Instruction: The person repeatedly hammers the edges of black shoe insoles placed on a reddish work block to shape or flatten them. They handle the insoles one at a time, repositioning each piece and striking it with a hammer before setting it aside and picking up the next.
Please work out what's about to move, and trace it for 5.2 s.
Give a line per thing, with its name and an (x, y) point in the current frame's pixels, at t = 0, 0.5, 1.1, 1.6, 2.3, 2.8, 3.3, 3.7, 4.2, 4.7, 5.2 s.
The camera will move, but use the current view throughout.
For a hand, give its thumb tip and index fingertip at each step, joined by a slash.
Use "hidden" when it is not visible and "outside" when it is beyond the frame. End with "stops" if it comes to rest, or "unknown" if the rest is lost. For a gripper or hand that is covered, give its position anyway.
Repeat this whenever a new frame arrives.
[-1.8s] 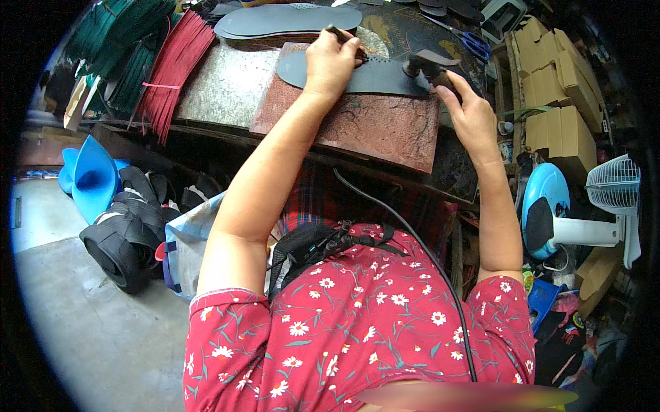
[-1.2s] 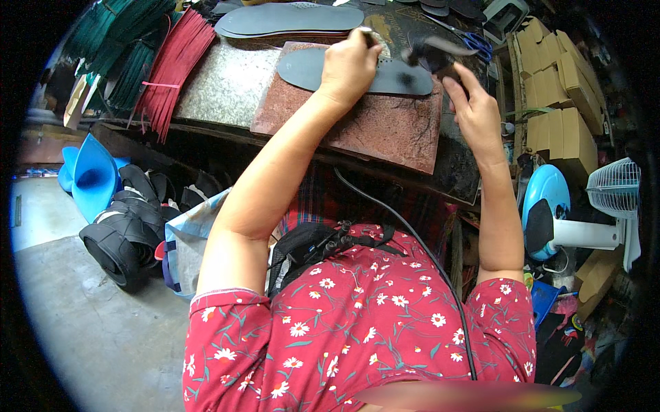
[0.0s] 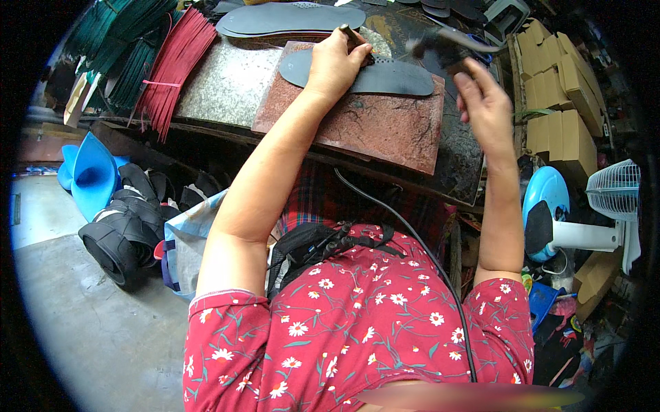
claw hammer: (452, 56) (439, 72) (432, 47) (456, 130) (463, 142) (467, 151) (467, 151) (471, 136) (477, 114) (483, 89) (428, 68)
metal hole punch: (354, 39) (340, 34) (379, 44) (357, 39) (347, 44) (329, 43) (257, 37) (283, 55) (286, 36) (328, 39) (329, 39)
dark grey insole: (361, 75) (361, 75) (361, 75) (361, 75) (276, 9) (289, 12) stops
dark grey insole: hidden hidden hidden (444, 47) (444, 47) (444, 47) (426, 35) (343, 75) stops
left hand: (367, 44)/(358, 42) (357, 33)/(352, 34) (379, 58)/(373, 48) (378, 44)/(368, 40) (367, 40)/(357, 33) (340, 39)/(337, 40) (269, 23)/(263, 26) (292, 46)/(291, 46) (300, 33)/(295, 34) (342, 41)/(335, 39) (344, 36)/(337, 37)
right hand: (455, 75)/(458, 61) (445, 89)/(448, 82) (436, 65)/(447, 41) (455, 121)/(459, 108) (312, 34)/(307, 22) (474, 123)/(479, 96) (456, 97)/(452, 67) (395, 106)/(386, 81) (427, 113)/(430, 77) (484, 108)/(482, 93) (430, 79)/(439, 67)

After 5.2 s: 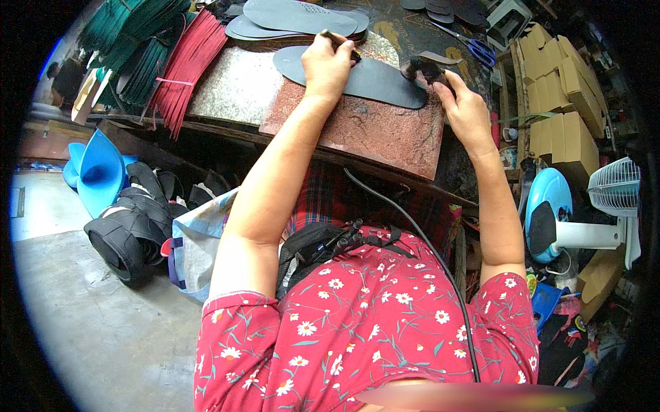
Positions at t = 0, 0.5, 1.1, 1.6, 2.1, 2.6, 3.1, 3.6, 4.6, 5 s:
claw hammer: (433, 72) (429, 40) (501, 42) (448, 64) (445, 80) (448, 82) (456, 66) (444, 82) (492, 38) (461, 61)
metal hole punch: (339, 43) (373, 42) (375, 44) (364, 45) (365, 45) (370, 48) (406, 57) (342, 44) (380, 46) (361, 44)
left hand: (353, 41)/(346, 41) (383, 57)/(370, 52) (383, 55)/(374, 44) (378, 50)/(368, 46) (379, 49)/(372, 48) (381, 47)/(376, 48) (404, 68)/(397, 57) (357, 45)/(350, 43) (384, 57)/(375, 48) (373, 50)/(363, 41)
right hand: (436, 82)/(444, 71) (426, 56)/(434, 38) (486, 62)/(489, 41) (453, 83)/(455, 70) (449, 93)/(457, 81) (448, 98)/(455, 86) (454, 87)/(459, 74) (450, 94)/(455, 82) (475, 55)/(475, 33) (465, 80)/(467, 70)

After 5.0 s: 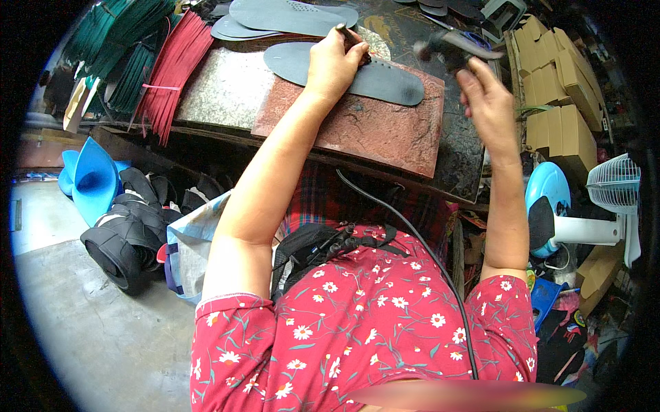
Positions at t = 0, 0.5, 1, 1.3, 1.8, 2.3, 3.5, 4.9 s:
claw hammer: (456, 56) (441, 75) (443, 68) (500, 49) (436, 80) (506, 27) (501, 46) (500, 34)
metal hole punch: (351, 39) (353, 39) (366, 40) (371, 42) (323, 22) (349, 40) (369, 43) (346, 39)
left hand: (363, 45)/(352, 37) (370, 42)/(363, 42) (380, 44)/(369, 38) (381, 49)/(372, 43) (338, 22)/(335, 22) (362, 45)/(351, 39) (380, 52)/(367, 45) (359, 45)/(352, 41)
right hand: (459, 75)/(462, 64) (445, 87)/(451, 79) (444, 84)/(450, 73) (498, 68)/(493, 49) (442, 96)/(450, 86) (490, 45)/(480, 24) (496, 67)/(493, 49) (500, 56)/(489, 45)

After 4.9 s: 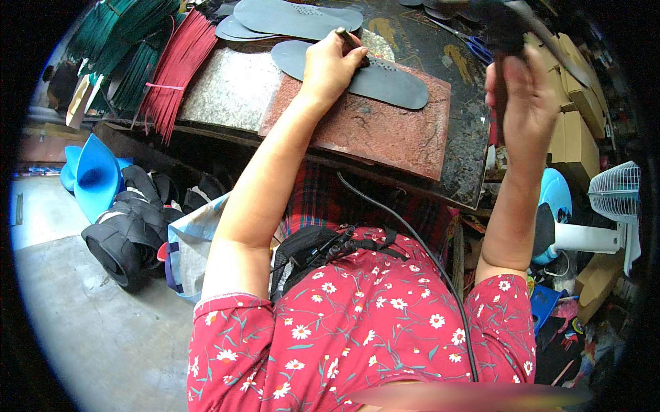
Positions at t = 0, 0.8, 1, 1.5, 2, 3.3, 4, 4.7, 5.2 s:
claw hammer: (505, 41) (440, 60) (441, 79) (442, 71) (490, 44) (446, 67) (465, 94) (471, 102) (475, 108)
metal hole punch: (351, 42) (389, 52) (352, 41) (367, 42) (352, 42) (352, 44) (344, 40) (311, 53) (333, 59)
dark grey insole: (353, 75) (353, 75) (353, 75) (353, 75) (353, 75) (353, 75) (353, 75) outside (288, 15)
left hand: (363, 48)/(356, 44) (392, 61)/(386, 53) (371, 43)/(363, 44) (381, 47)/(369, 40) (366, 47)/(356, 43) (369, 49)/(358, 46) (361, 45)/(353, 44) (329, 51)/(323, 51) (349, 64)/(339, 62)
right hand: (505, 64)/(494, 51) (440, 74)/(447, 68) (444, 91)/(450, 87) (441, 82)/(447, 77) (487, 70)/(480, 59) (450, 79)/(455, 77) (455, 96)/(463, 79) (332, 9)/outside outside

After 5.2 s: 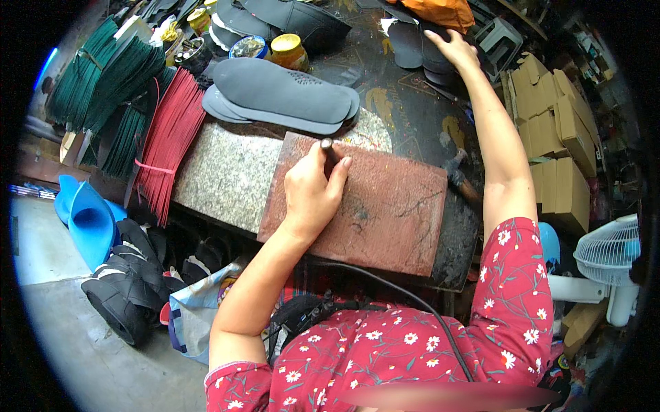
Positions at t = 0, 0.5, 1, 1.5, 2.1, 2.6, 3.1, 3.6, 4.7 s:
metal hole punch: (329, 152) (327, 158) (331, 149) (335, 141) (328, 138) (323, 140) (324, 139) (325, 146) (319, 143)
stack of black insoles: (423, 49) (399, 64) (376, 77) (365, 67) (399, 86) (440, 94) (471, 163) stops
left hand: (345, 159)/(335, 156) (343, 162)/(335, 160) (346, 156)/(336, 152) (350, 151)/(338, 146) (345, 146)/(335, 142) (342, 143)/(330, 140) (343, 145)/(333, 143) (339, 149)/(333, 145) (335, 146)/(328, 143)
right hand: (422, 35)/(447, 29) (412, 81)/(418, 51) (355, 53)/(387, 37) (349, 51)/(359, 48) (429, 101)/(423, 72) (431, 100)/(437, 74) (453, 116)/(443, 93) (322, 68)/(344, 58) (492, 116)/(488, 110)

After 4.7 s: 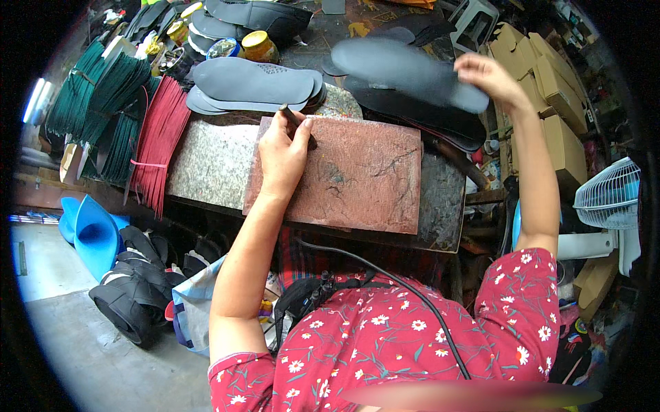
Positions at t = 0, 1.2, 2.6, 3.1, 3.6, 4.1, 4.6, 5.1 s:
metal hole punch: (293, 121) (293, 124) (294, 133) (293, 133) (294, 128) (288, 124) (291, 121) (265, 116)
stack of black insoles: (428, 113) (428, 113) (428, 113) (428, 113) (428, 113) (428, 113) (428, 113) (437, 124)
black insole: (408, 72) (387, 101) (387, 101) (387, 101) (387, 101) (387, 101) hidden hidden
small stack of black insoles: (418, 29) hidden (383, 24) (387, 38) (408, 60) (392, 35) (418, 95) (425, 78)
left hand: (308, 121)/(301, 120) (308, 125)/(303, 123) (309, 132)/(302, 130) (307, 133)/(301, 131) (308, 128)/(302, 126) (300, 123)/(296, 122) (305, 118)/(298, 117) (277, 110)/(264, 103)
right hand: (460, 75)/(456, 70) (363, 37)/(349, 11) (405, 39)/(400, 25) (395, 37)/(409, 22) (416, 58)/(421, 35) (415, 38)/(409, 17) (432, 94)/(430, 85) (438, 77)/(437, 56)

